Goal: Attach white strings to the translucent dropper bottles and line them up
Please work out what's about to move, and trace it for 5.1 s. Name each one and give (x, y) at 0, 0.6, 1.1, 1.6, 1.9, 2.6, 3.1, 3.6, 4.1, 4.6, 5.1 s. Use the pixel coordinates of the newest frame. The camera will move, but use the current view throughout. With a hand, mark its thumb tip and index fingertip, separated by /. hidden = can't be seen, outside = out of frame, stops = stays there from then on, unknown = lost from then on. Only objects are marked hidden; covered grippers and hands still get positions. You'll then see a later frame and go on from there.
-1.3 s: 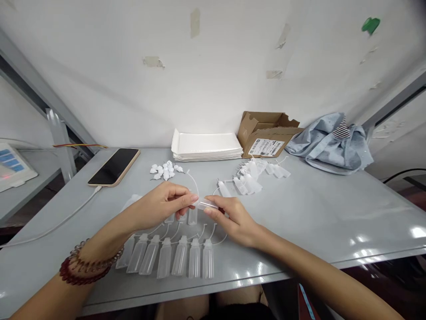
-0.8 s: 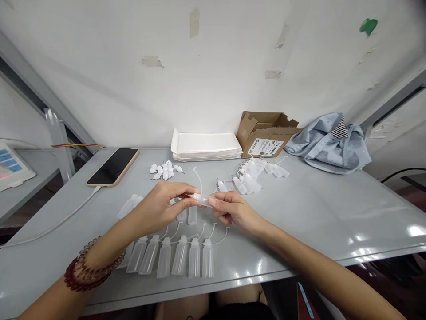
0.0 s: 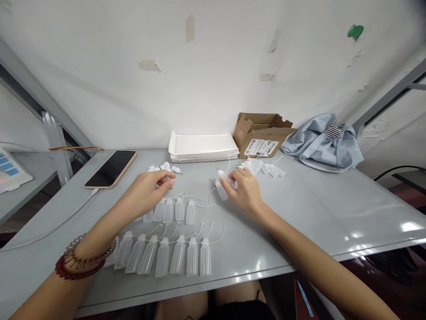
translucent dropper bottle: (206, 259) (206, 259) (206, 259) (206, 259) (205, 259) (202, 191) (199, 198) (199, 201) (198, 209) (202, 210) (202, 211)
white needle cap: hidden hidden (162, 180) (161, 185) (162, 184) (190, 182) (195, 183) (194, 193) (190, 204) (194, 204) (195, 204)
left hand: (176, 181)/(176, 181) (165, 182)/(166, 177) (165, 182)/(166, 179) (164, 186)/(159, 189) (164, 185)/(159, 188) (194, 183)/(193, 188) (197, 181)/(201, 184) (197, 189)/(201, 191) (191, 205)/(197, 204) (196, 198)/(189, 211) (197, 203)/(190, 213)
right hand: (222, 178)/(228, 184) (229, 182)/(232, 189) (225, 182)/(228, 189) (200, 262)/(207, 241) (202, 289)/(203, 249) (205, 203)/(199, 175) (198, 209)/(194, 193) (198, 212)/(196, 203) (197, 218)/(194, 214) stops

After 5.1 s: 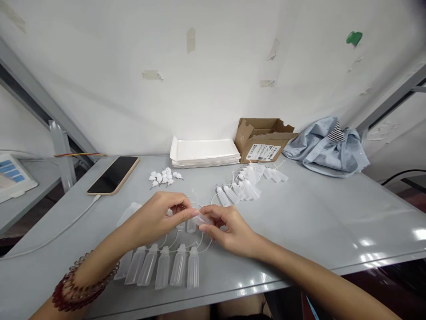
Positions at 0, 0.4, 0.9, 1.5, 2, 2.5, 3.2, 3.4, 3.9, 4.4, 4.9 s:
translucent dropper bottle: (203, 220) (205, 215) (207, 210) (207, 211) (208, 211) (235, 186) (240, 186) (240, 195) (240, 195) hidden hidden
translucent dropper bottle: (193, 269) (193, 269) (193, 269) (193, 269) (193, 269) (193, 269) (193, 269) (193, 269) (193, 269) (202, 228) (204, 209)
white needle cap: (195, 212) (196, 211) (196, 208) (197, 209) (199, 209) (231, 182) hidden hidden hidden hidden hidden
white needle cap: hidden hidden hidden hidden hidden hidden (168, 173) (172, 182) (176, 183) (181, 185) (193, 193)
left hand: (198, 211)/(191, 221) (198, 206)/(185, 223) (198, 211)/(198, 212) (200, 212)/(197, 221) (200, 213)/(204, 214) (160, 180)/(162, 181) (173, 180)/(169, 185) (174, 183)/(170, 186) (176, 185)/(174, 187) (186, 185)/(181, 186) (198, 195)/(198, 197)
right hand: (200, 228)/(196, 221) (204, 223)/(198, 212) (207, 216)/(200, 208) (208, 214)/(201, 215) (208, 208)/(213, 222) (233, 187)/(236, 178) (228, 187)/(240, 183) (213, 215)/(218, 206) outside/(186, 251) (200, 248)/(193, 212) (207, 226)/(199, 205)

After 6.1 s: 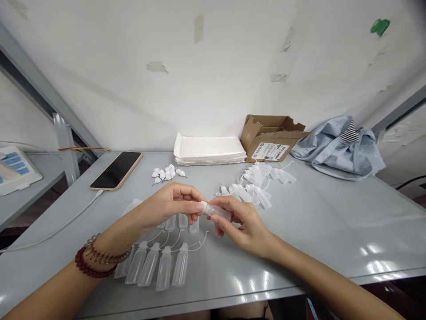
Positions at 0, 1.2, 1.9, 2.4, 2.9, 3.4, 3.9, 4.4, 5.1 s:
translucent dropper bottle: (218, 212) (216, 209) (213, 209) (216, 212) (213, 216) (218, 215) (214, 210) (227, 197) (248, 187)
white needle cap: (204, 206) (205, 204) (204, 205) (206, 209) (205, 210) (205, 211) (205, 206) (217, 192) (241, 179)
left hand: (205, 206)/(207, 210) (209, 203)/(211, 201) (209, 209)/(205, 217) (210, 213)/(199, 222) (211, 212)/(192, 228) (209, 213)/(206, 220) (210, 208)/(202, 218) (199, 195)/(202, 191) (181, 172)/(184, 180)
right hand: (214, 219)/(207, 208) (217, 208)/(212, 203) (216, 212)/(220, 208) (219, 218)/(219, 221) (218, 224)/(213, 232) (213, 222)/(222, 226) (216, 215)/(212, 207) (222, 201)/(222, 205) (244, 181)/(252, 193)

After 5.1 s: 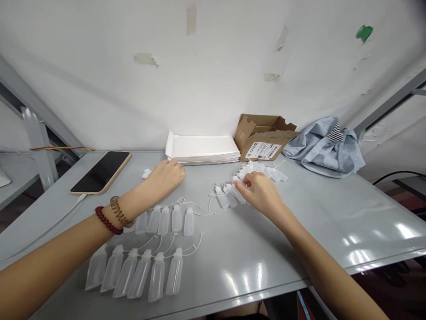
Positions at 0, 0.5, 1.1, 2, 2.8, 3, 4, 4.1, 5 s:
translucent dropper bottle: (188, 223) (188, 223) (189, 219) (193, 206) (196, 199) (195, 201) (194, 216) (193, 216) (195, 213)
white needle cap: hidden (175, 181) (177, 186) (184, 189) (189, 188) (190, 189) (186, 202) (185, 203) (186, 199)
left hand: (173, 173)/(177, 181) (176, 185)/(174, 184) (179, 190)/(177, 188) (188, 186)/(186, 196) (192, 186)/(190, 192) (193, 189)/(191, 194) (189, 199)/(183, 209) (189, 200)/(184, 209) (190, 193)/(187, 201)
right hand: (238, 181)/(246, 192) (203, 206)/(209, 200) (190, 234)/(185, 211) (199, 217)/(190, 205) (203, 210)/(192, 203) (202, 213)/(192, 202) (206, 226)/(190, 224) (205, 226)/(190, 224) (200, 225)/(190, 215)

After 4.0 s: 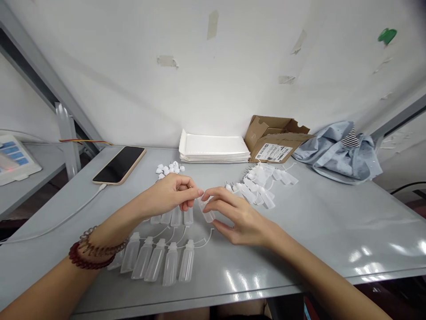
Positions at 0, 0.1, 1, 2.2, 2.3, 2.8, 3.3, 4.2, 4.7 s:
translucent dropper bottle: (207, 210) (206, 210) (209, 207) (209, 207) (210, 208) (211, 203) (208, 203) (221, 215) (212, 201)
white needle cap: (200, 196) (199, 197) (201, 193) (202, 203) (203, 203) (203, 200) (202, 198) (209, 207) (204, 198)
left hand: (203, 193)/(197, 202) (203, 194)/(198, 203) (204, 187)/(200, 195) (205, 199)/(202, 207) (206, 197)/(203, 204) (206, 200)/(194, 215) (206, 193)/(192, 214) (212, 208)/(213, 210) (208, 198)/(202, 207)
right hand: (218, 220)/(204, 216) (218, 220)/(204, 216) (213, 218)/(204, 208) (208, 209)/(211, 202) (209, 205)/(219, 202) (217, 209)/(222, 213) (216, 209)/(219, 212) (214, 199)/(223, 200) (211, 205)/(223, 221)

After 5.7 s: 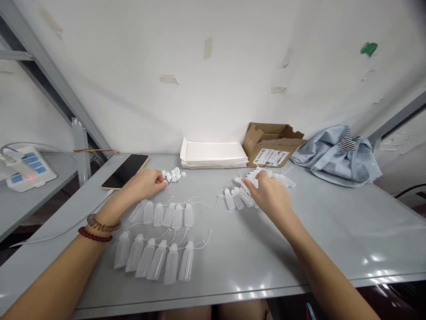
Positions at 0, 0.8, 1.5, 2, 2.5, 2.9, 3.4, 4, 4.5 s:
translucent dropper bottle: (186, 263) (186, 262) (205, 213) (206, 210) (208, 210) (209, 211) (209, 209) (208, 215) (211, 213)
white needle cap: (164, 181) (170, 183) (197, 199) (196, 197) (198, 201) (200, 204) (200, 203) (201, 209) (202, 209)
left hand: (168, 183)/(161, 188) (169, 185)/(166, 184) (199, 201)/(196, 201) (200, 199)/(196, 202) (202, 201)/(197, 205) (202, 202)/(195, 212) (203, 203)/(205, 202) (206, 202)/(197, 214) (205, 205)/(188, 218)
right hand: (245, 178)/(252, 185) (179, 295)/(183, 244) (208, 231)/(203, 202) (212, 222)/(203, 201) (211, 219)/(204, 208) (210, 220)/(203, 206) (206, 217)/(204, 200) (206, 221)/(206, 200) (210, 219)/(206, 208)

